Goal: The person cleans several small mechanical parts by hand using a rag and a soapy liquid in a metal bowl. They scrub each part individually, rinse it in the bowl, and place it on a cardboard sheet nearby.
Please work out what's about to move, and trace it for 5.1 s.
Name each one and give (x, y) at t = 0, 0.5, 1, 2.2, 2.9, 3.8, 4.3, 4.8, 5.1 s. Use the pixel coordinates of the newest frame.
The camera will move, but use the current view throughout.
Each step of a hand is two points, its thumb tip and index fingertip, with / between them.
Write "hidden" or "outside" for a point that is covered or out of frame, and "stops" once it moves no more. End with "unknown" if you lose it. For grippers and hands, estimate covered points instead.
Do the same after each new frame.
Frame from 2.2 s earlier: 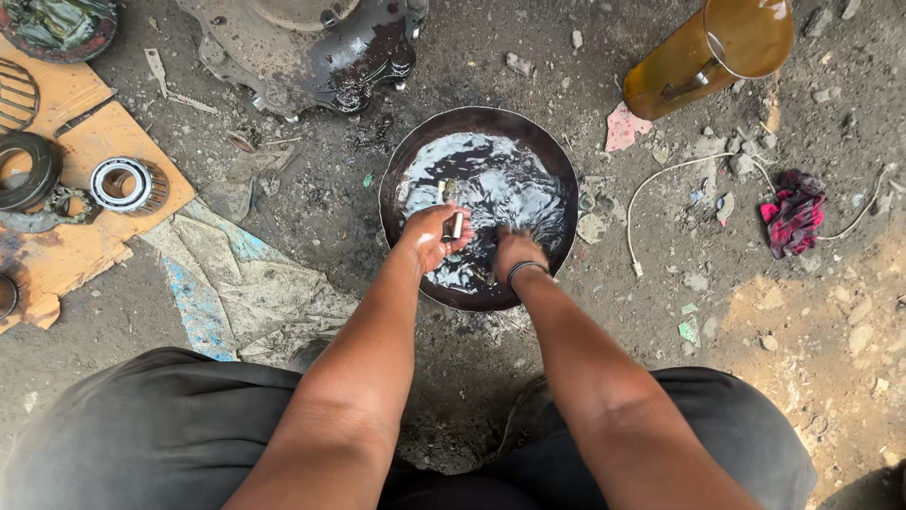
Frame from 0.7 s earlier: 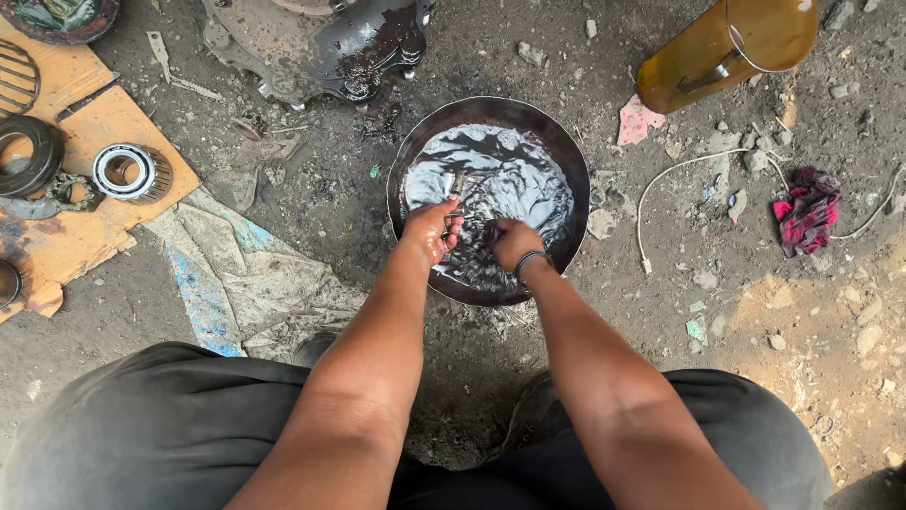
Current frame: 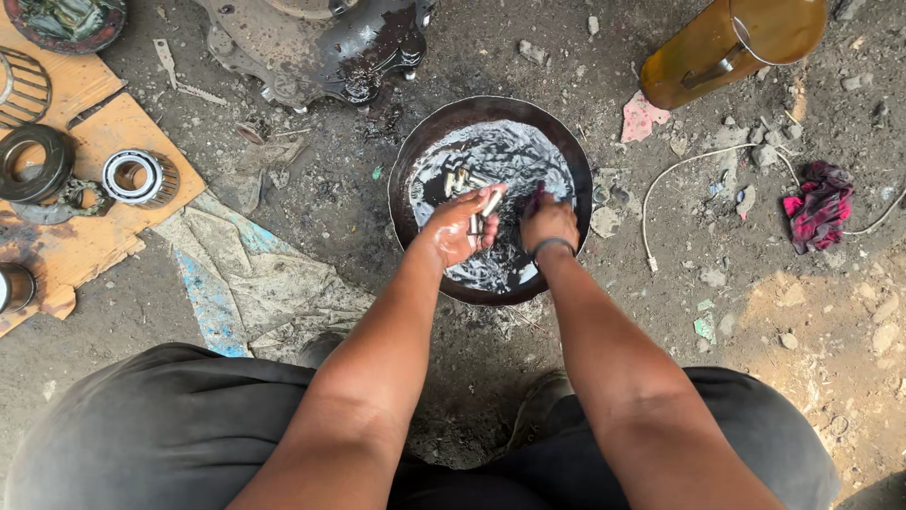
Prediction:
wet maroon rag: (532, 203) (505, 234) (481, 201) (451, 198) (467, 195) (525, 207) (470, 205) (485, 240) (497, 230)
handful of steel bearing rollers: (483, 214) (456, 213) hidden hidden (458, 181) (452, 218) (453, 220) (460, 224) (465, 226)
left hand: (486, 194)/(495, 197) (456, 186)/(465, 193) (479, 176)/(495, 203) (441, 196)/(448, 195) (450, 180)/(459, 179) (453, 196)/(466, 199) (451, 195)/(462, 201) (487, 172)/(489, 184) (511, 187)/(491, 186)
right hand: (528, 212)/(538, 203) (509, 241)/(505, 217) (478, 211)/(492, 198) (460, 215)/(468, 199) (461, 200)/(462, 204) (514, 242)/(516, 212) (468, 179)/(471, 186) (488, 190)/(488, 197) (502, 195)/(487, 203)

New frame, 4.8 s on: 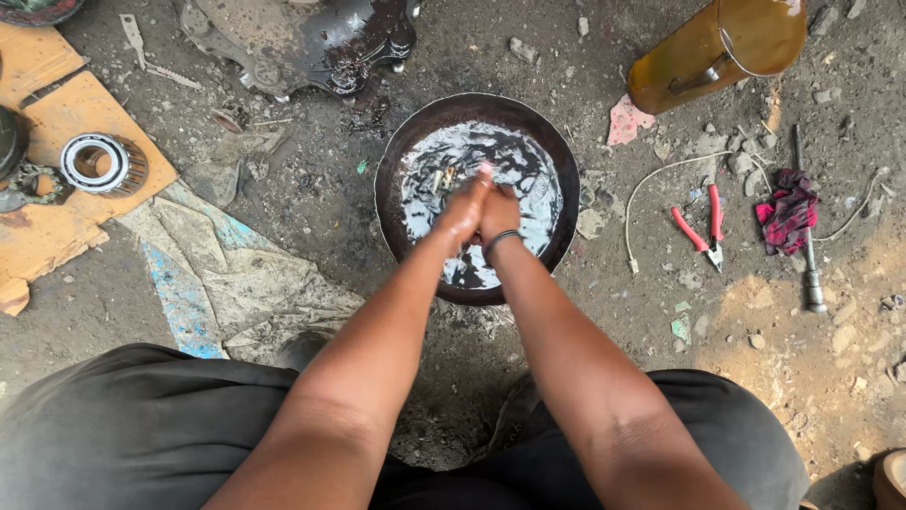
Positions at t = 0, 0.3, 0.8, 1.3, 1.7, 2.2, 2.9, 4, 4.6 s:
wet maroon rag: (477, 235) (489, 225) (507, 210) (479, 231) (478, 239) (477, 239) (475, 240) (464, 184) (474, 178)
handful of steel bearing rollers: (452, 218) (457, 220) (464, 224) (456, 216) (439, 209) (490, 197) (453, 216) (458, 207) (467, 187)
left hand: (483, 166)/(483, 178) (507, 182)/(485, 180) (460, 205)/(466, 212) (459, 203)/(462, 208) (440, 188)/(445, 185) (483, 169)/(495, 194) (455, 200)/(461, 201) (459, 187)/(468, 185) (473, 174)/(483, 169)
right hand: (482, 184)/(481, 191) (495, 189)/(479, 197) (504, 221)/(524, 199) (493, 242)/(499, 222) (480, 227)/(485, 216) (479, 195)/(488, 193) (490, 228)/(494, 217) (445, 151)/(441, 148) (468, 121)/(470, 139)

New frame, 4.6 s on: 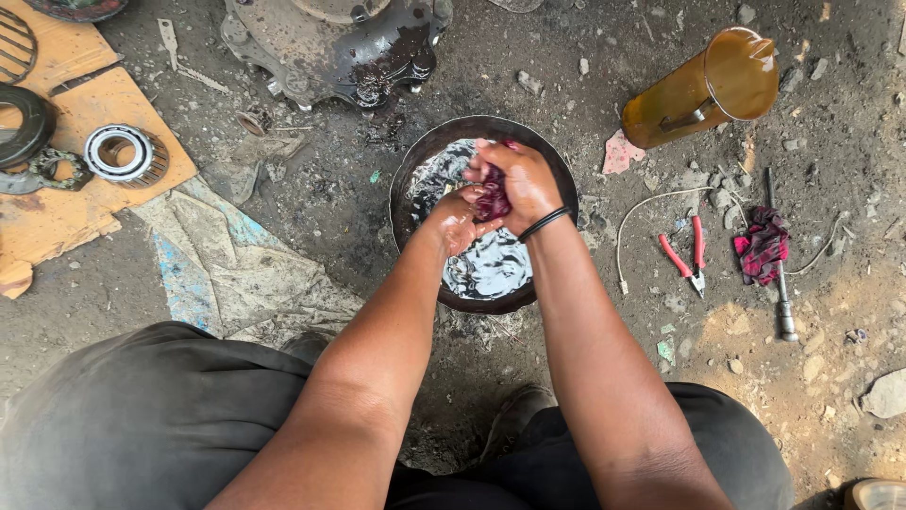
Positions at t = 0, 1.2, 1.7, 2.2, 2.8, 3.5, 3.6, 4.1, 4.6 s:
wet maroon rag: (491, 195) (511, 243) (492, 244) (518, 230) (510, 246) (491, 247) (495, 246) (499, 240) (507, 227)
handful of steel bearing rollers: (476, 207) (571, 143) hidden hidden hidden hidden hidden hidden hidden
left hand: (481, 194)/(491, 190) (553, 160)/(563, 148) (470, 155)/(478, 145) outside outside (490, 201)/(484, 175) (473, 210)/(470, 183) (452, 208)/(440, 185) (464, 209)/(454, 210)
right hand: (488, 144)/(489, 160) (503, 221)/(507, 226) (487, 233)/(492, 236) (509, 205)/(507, 204) (495, 219)/(499, 225) (501, 260)/(493, 242) (504, 255)/(494, 241) (510, 253)/(502, 230) (511, 246)/(512, 217)

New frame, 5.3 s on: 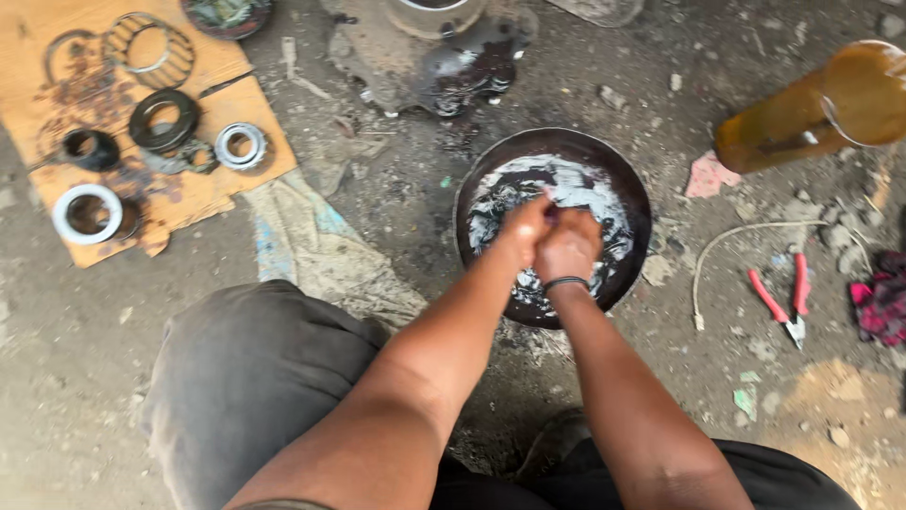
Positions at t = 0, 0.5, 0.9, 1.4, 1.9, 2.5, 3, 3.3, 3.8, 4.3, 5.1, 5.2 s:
wet maroon rag: (553, 217) (559, 228) (563, 236) (568, 246) (561, 260) (565, 260) (569, 261) (573, 248) (531, 227) (573, 257) (526, 213) (537, 203)
handful of steel bearing rollers: hidden hidden hidden hidden (510, 239) (520, 241) (529, 243) (522, 239) (533, 234) (545, 230) (539, 241) (538, 243)
left hand: (550, 193)/(560, 207) (564, 178)/(568, 201) (564, 203)/(570, 219) (514, 233)/(518, 235) (515, 225)/(516, 225) (531, 213)/(537, 230) (530, 252)/(534, 246) (526, 250)/(533, 241) (520, 241)/(530, 229) (550, 237)/(558, 227) (519, 211)/(526, 221) (533, 216)/(537, 228)
right hand: (549, 235)/(561, 225) (570, 197)/(559, 204) (547, 229)/(561, 229) (561, 261)/(576, 245) (548, 277)/(555, 263) (529, 233)/(541, 226) (561, 277)/(568, 264) (560, 260)/(573, 264) (541, 227)/(546, 220) (557, 284)/(574, 259) (524, 224)/(537, 220) (533, 217)/(546, 223)

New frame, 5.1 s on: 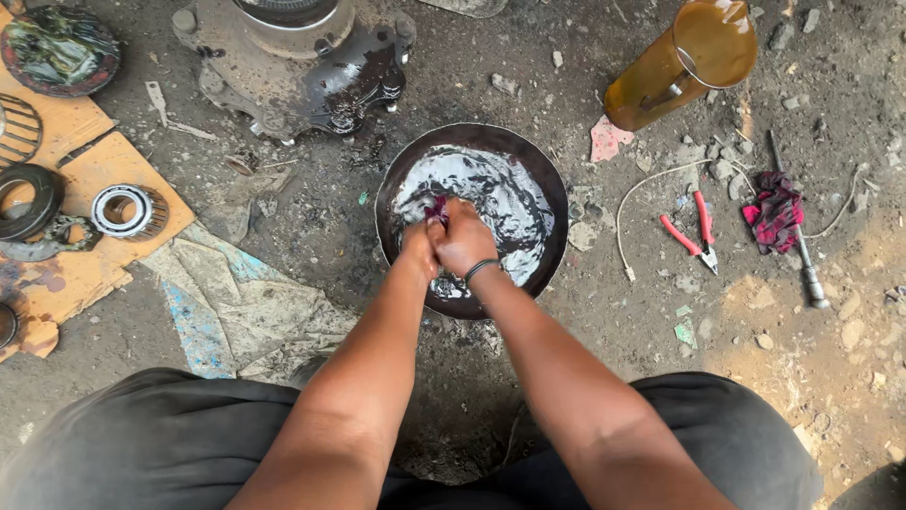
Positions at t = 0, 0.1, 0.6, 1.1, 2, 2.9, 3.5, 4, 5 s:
wet maroon rag: (439, 213) (447, 200) (508, 227) (481, 234) (479, 237) (449, 251) (446, 224) (475, 222) (470, 248)
handful of steel bearing rollers: (460, 237) (459, 239) (457, 247) hidden hidden (423, 245) (437, 243) (440, 231) (461, 211)
left hand: (434, 211)/(444, 219) (448, 213)/(456, 224) (464, 233)/(466, 236) (428, 246)/(411, 238) (463, 225)/(460, 234) (419, 230)/(426, 226) (439, 226)/(444, 231) (428, 218)/(443, 224) (453, 228)/(453, 189)
right hand: (440, 224)/(452, 217) (446, 216)/(461, 218) (501, 240)/(512, 233) (492, 255)/(491, 244) (487, 224)/(503, 228) (443, 249)/(444, 242) (451, 213)/(461, 221) (476, 227)/(487, 210) (472, 199)/(470, 215)

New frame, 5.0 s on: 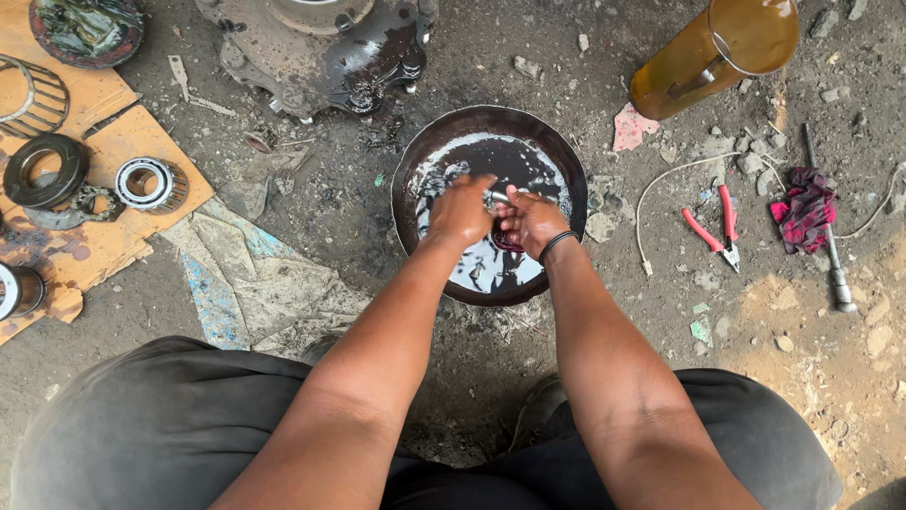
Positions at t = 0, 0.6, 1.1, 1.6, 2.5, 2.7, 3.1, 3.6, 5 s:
wet maroon rag: (507, 238) (507, 238) (507, 238) (518, 229) (549, 232) stops
handful of steel bearing rollers: (497, 198) (320, 99) (6, 285) hidden hidden hidden hidden hidden hidden
left hand: (488, 214)/(491, 175) (312, 120)/(295, 107) (9, 306)/(15, 307) (213, 74)/(212, 79) (491, 213)/(475, 200) (493, 215)/(480, 208) (484, 216)/(485, 220) (460, 206)/(472, 209) (450, 222)/(454, 233)
right hand: (510, 186)/(505, 202) (460, 200)/(462, 221) (454, 210)/(457, 221) (485, 250)/(500, 223) (509, 218)/(511, 236) (510, 210)/(501, 224) (504, 211)/(488, 220) (471, 205)/(464, 216) (459, 270)/(492, 234)

